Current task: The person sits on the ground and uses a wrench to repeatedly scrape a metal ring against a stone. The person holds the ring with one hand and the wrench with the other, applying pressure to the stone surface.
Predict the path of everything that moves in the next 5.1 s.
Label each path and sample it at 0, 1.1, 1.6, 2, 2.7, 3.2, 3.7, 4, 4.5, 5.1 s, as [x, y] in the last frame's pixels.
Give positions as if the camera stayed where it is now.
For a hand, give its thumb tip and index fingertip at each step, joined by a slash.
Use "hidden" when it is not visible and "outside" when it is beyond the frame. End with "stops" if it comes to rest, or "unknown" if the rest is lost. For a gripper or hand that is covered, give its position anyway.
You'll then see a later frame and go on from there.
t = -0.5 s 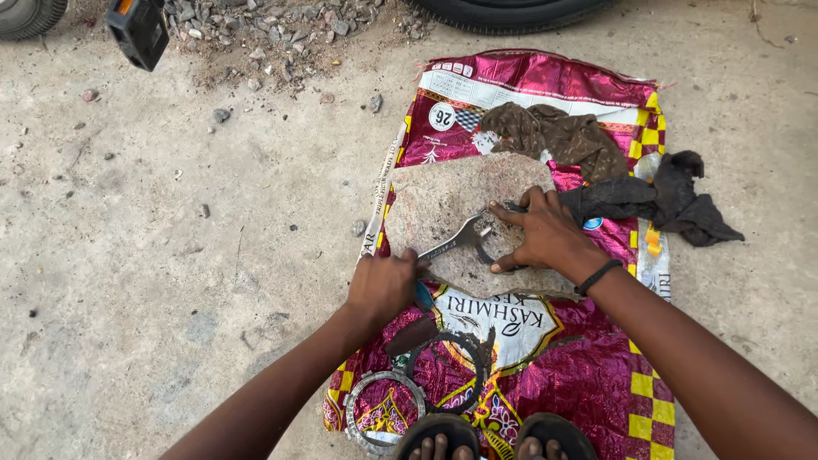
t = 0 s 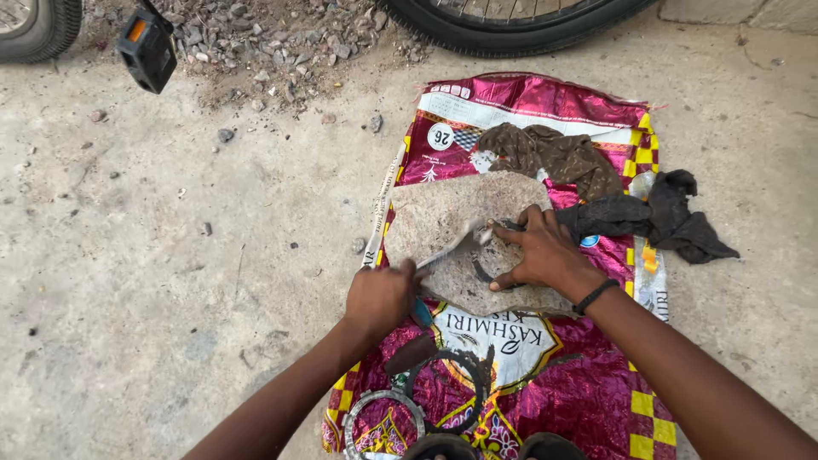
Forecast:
silver open-end wrench: [442, 253] [441, 264] [440, 242] [438, 277] [434, 267] [436, 272] [432, 272] [433, 273] [426, 254] [436, 252]
left hand: [419, 273]/[401, 276] [422, 287]/[401, 291] [421, 268]/[404, 275] [423, 293]/[415, 290] [421, 295]/[409, 297] [421, 296]/[409, 296] [417, 297]/[405, 294] [418, 306]/[417, 304] [415, 281]/[404, 282] [416, 271]/[398, 279]
right hand: [491, 295]/[492, 232] [492, 293]/[489, 230] [491, 296]/[489, 232] [490, 297]/[490, 232] [616, 151]/[578, 150] [612, 222]/[607, 190] [568, 266]/[591, 206] [548, 231]/[574, 149] [491, 288]/[498, 222] [491, 290]/[500, 227]

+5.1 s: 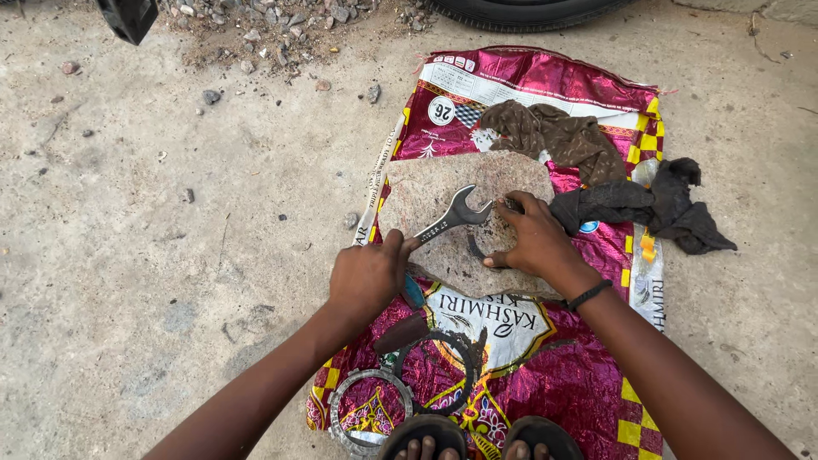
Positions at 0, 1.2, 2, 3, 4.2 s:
silver open-end wrench: [436, 229] [437, 240] [440, 232] [438, 227] [437, 248]
left hand: [414, 248]/[395, 256] [413, 257]/[397, 252] [415, 249]/[396, 249] [420, 248]/[403, 257] [421, 263]/[401, 263]

